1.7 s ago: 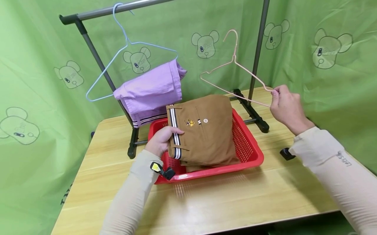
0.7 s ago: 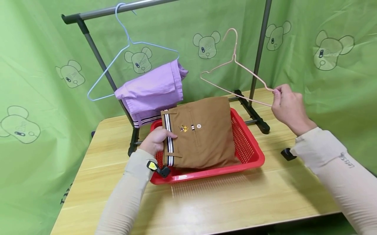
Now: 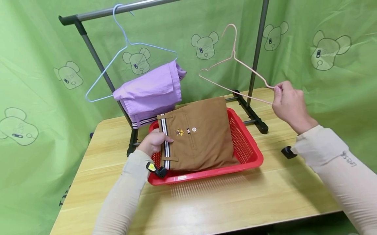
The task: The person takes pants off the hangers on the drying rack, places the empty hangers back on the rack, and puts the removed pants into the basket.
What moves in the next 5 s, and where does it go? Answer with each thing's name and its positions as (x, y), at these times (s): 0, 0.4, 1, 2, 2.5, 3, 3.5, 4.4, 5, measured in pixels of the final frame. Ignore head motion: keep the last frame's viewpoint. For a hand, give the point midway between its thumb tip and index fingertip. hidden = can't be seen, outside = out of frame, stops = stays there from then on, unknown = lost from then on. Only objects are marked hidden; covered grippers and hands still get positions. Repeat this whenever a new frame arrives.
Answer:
pink wire hanger: (235, 70) (235, 66) (236, 52) (240, 32) (240, 29) (240, 37) (242, 37) (244, 37) (237, 42)
left hand: (182, 138) (181, 140) (181, 134) (177, 127) (176, 127) (175, 126) (178, 119) (212, 126) (215, 130)
right hand: (284, 89) (284, 86) (290, 73) (294, 55) (291, 51) (289, 54) (287, 56) (293, 58) (285, 65)

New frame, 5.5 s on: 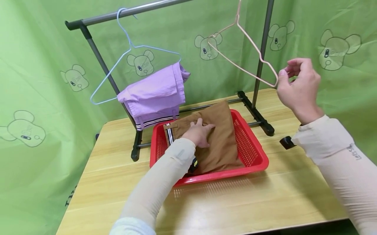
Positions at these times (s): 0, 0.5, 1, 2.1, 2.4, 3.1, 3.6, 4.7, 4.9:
left hand: (221, 135) (221, 142) (218, 142) (202, 136) (185, 122) (130, 82) (117, 79) stops
right hand: (292, 67) (289, 74) (281, 85) (265, 114) (265, 119) (255, 128) stops

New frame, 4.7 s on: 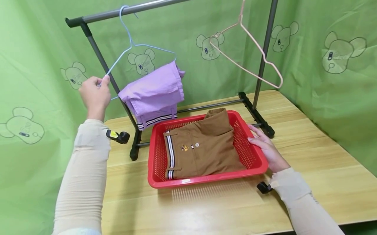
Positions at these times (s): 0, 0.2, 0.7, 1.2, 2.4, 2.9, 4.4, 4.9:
light blue wire hanger: (133, 61) (133, 62) (132, 61) (131, 58) (133, 51) (132, 51) (130, 58) (128, 62)
purple folded pants: (154, 95) (154, 95) (154, 95) (153, 92) (156, 87) (155, 88) (154, 92) (152, 95)
left hand: (120, 79) (118, 78) (116, 76) (115, 74) (112, 67) (111, 69) (110, 79) (111, 85)

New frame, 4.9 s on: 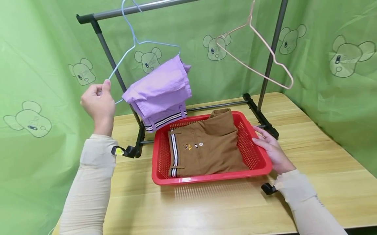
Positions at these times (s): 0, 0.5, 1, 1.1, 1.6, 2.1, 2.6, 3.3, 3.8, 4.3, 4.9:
light blue wire hanger: (138, 59) (139, 59) (143, 55) (143, 55) (148, 54) (154, 51) (157, 51) (159, 56) (166, 60) (169, 59) (167, 61)
purple folded pants: (160, 93) (161, 92) (165, 90) (165, 90) (171, 90) (177, 86) (180, 86) (178, 91) stops
left hand: (120, 82) (120, 82) (122, 79) (122, 78) (129, 77) (134, 76) (138, 76) (140, 81) (147, 86) stops
right hand: (261, 132) (263, 124) (249, 115) (242, 115) (216, 112) (203, 115) (200, 109) (199, 99) (203, 94) (193, 97) (196, 95)

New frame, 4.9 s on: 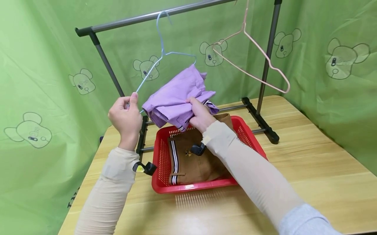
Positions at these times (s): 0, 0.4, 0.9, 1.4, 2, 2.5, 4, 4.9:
light blue wire hanger: (164, 69) (167, 72) (169, 70) (172, 75) (170, 76) (172, 77) (165, 84) (161, 85)
left hand: (147, 96) (148, 98) (150, 98) (154, 102) (154, 104) (154, 104) (151, 109) (147, 110)
right hand: (195, 100) (200, 95) (200, 92) (199, 91) (200, 90) (199, 90) (203, 89) (204, 89)

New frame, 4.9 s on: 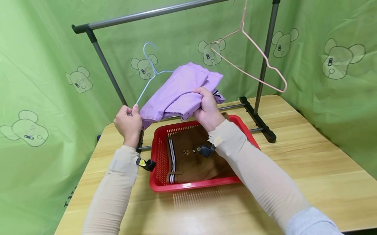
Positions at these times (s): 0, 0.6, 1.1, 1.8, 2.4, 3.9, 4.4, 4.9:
light blue wire hanger: (159, 84) (153, 88) (147, 88) (148, 84) (147, 84) (146, 83) (148, 82) (150, 82)
purple folded pants: (183, 93) (184, 92) (187, 92) (185, 99) (182, 105) (179, 120) (184, 125) (188, 130)
left hand: (145, 109) (143, 111) (140, 111) (140, 109) (139, 108) (137, 107) (140, 106) (141, 106)
right hand: (203, 88) (205, 86) (208, 85) (205, 92) (202, 97) (202, 109) (210, 112) (218, 117)

